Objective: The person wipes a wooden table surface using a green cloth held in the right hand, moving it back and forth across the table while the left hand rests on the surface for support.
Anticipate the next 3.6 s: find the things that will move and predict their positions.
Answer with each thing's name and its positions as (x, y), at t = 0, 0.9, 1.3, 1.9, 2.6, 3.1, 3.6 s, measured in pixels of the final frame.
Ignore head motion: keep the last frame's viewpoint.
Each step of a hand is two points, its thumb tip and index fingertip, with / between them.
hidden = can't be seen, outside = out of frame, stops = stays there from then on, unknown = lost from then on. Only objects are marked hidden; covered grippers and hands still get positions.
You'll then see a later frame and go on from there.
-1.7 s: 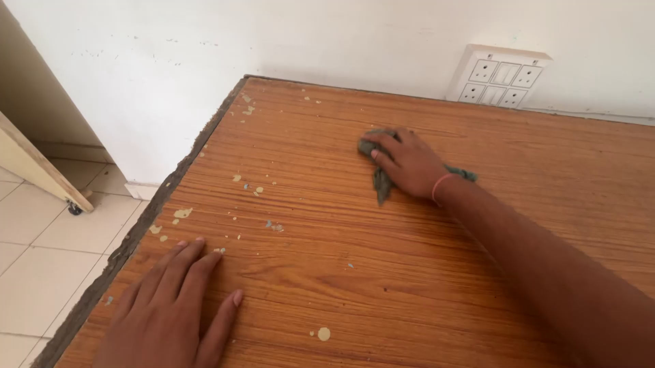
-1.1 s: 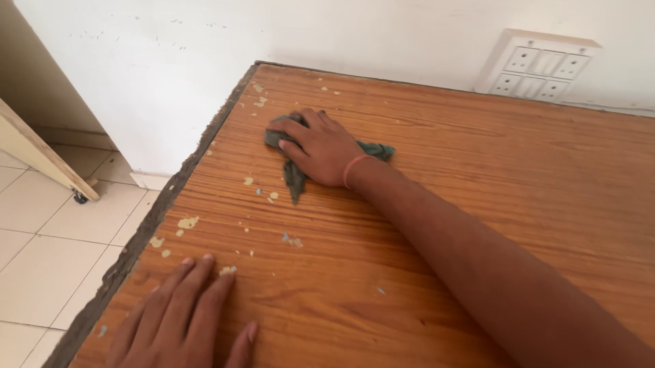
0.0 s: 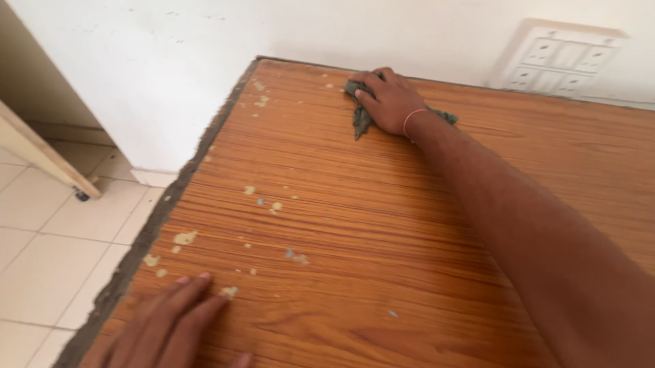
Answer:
green cloth: (363, 105) (491, 157) (500, 137) (495, 128) (509, 178) (504, 143) (435, 127)
left hand: (249, 347)/(213, 292) (242, 344)/(214, 289) (173, 324)/(182, 299) (183, 311)/(191, 284) (239, 317)/(215, 278) unknown
right hand: (358, 93)/(353, 76) (489, 147)/(483, 128) (499, 125)/(496, 108) (497, 117)/(499, 103) (510, 165)/(506, 144) (506, 132)/(505, 115) (435, 114)/(431, 98)

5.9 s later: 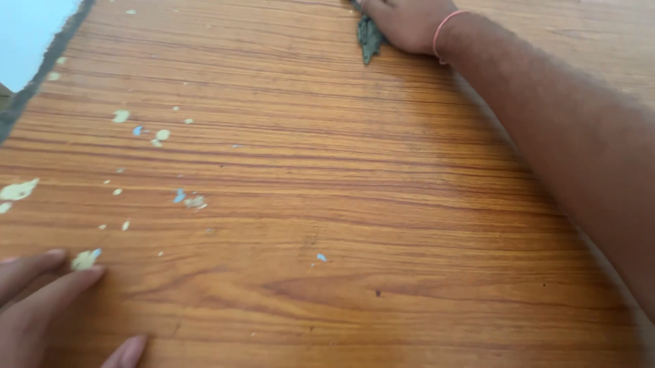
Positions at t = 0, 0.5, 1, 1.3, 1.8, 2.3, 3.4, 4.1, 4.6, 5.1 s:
green cloth: (369, 22) (357, 85) (432, 102) (422, 66) (392, 60) (322, 137) (315, 86) (386, 115) (342, 40) (338, 78)
left hand: (140, 325)/(85, 273) (125, 345)/(71, 299) (113, 347)/(66, 296) (141, 333)/(120, 250) (220, 283)/(207, 161) (256, 173)/(240, 104) (277, 78)/(277, 35) (287, 67)/(276, 51) (292, 42)/outside (293, 39)/(292, 1)
right hand: (361, 0)/(373, 10) (345, 77)/(327, 44) (417, 97)/(397, 62) (413, 57)/(399, 25) (384, 50)/(372, 21) (307, 134)/(287, 99) (301, 84)/(293, 43) (361, 119)/(360, 49) (337, 32)/outside (323, 83)/(317, 33)

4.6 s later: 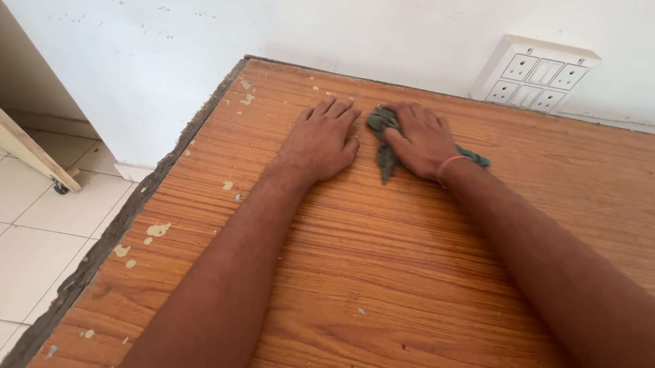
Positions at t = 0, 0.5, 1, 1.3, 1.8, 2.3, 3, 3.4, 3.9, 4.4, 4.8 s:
green cloth: (389, 137) (386, 168) (430, 174) (403, 137) (390, 170) (444, 205) (408, 123) (378, 137) (445, 179) (439, 133) (408, 125)
right hand: (387, 132)/(387, 109) (375, 170)/(374, 135) (420, 175)/(420, 138) (397, 139)/(400, 108) (382, 174)/(381, 139) (435, 211)/(425, 169) (405, 121)/(407, 98) (373, 137)/(373, 107) (440, 183)/(432, 145) (435, 133)/(438, 108) (403, 124)/(406, 99)

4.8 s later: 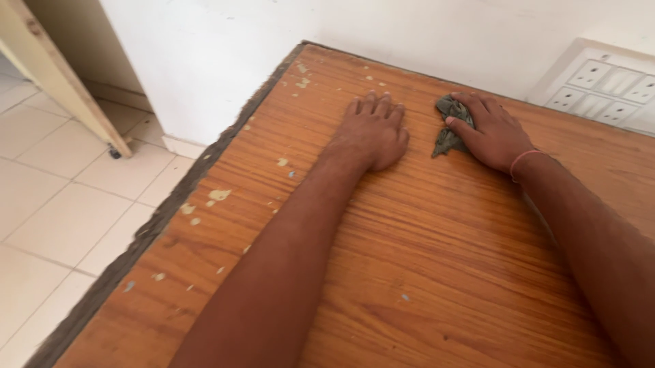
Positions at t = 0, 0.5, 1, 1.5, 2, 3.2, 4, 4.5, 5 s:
green cloth: (454, 123) (456, 218) (519, 236) (473, 307) (457, 308) (501, 248) (479, 261) (490, 234) (515, 215)
left hand: (405, 128)/(397, 101) (403, 126)/(395, 101) (400, 134)/(392, 109) stops
right hand: (450, 121)/(455, 95) (448, 225)/(434, 172) (503, 238)/(505, 195) (458, 333)/(441, 270) (446, 332)/(431, 271) (497, 260)/(497, 222) (472, 282)/(473, 246) (488, 250)/(482, 212) (519, 230)/(516, 193)

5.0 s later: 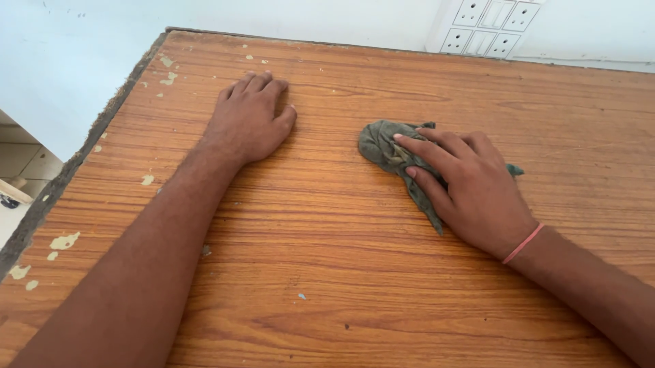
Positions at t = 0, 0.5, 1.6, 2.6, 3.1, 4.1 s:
green cloth: (407, 159) (372, 202) (379, 208) (347, 249) (361, 230) (350, 257)
right hand: (413, 172)/(404, 137) (379, 219)/(357, 182) (382, 229)/(365, 190) (383, 283)/(357, 258) (347, 265)/(327, 210) (340, 312)/(309, 256)

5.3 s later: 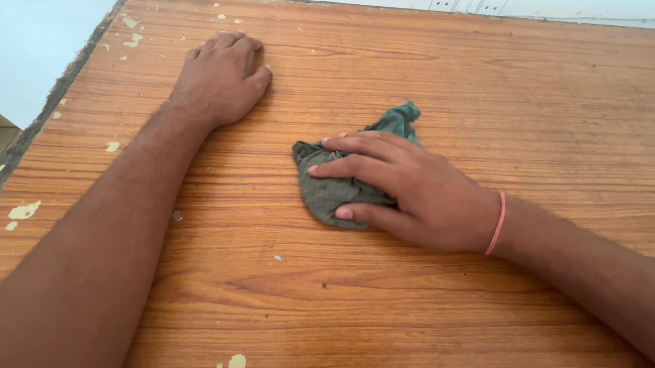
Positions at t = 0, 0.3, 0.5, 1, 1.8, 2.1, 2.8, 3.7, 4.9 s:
green cloth: (350, 176) (372, 144) (408, 114) (431, 104) (282, 314) (287, 281) (421, 81) (383, 188) (420, 58)
right hand: (343, 217)/(317, 171) (363, 174)/(340, 132) (397, 136)/(382, 100) (421, 119)/(409, 85) outside/(232, 340) (287, 366)/(236, 310) (413, 94)/(405, 58) (377, 227)/(345, 168) (403, 67)/(402, 38)

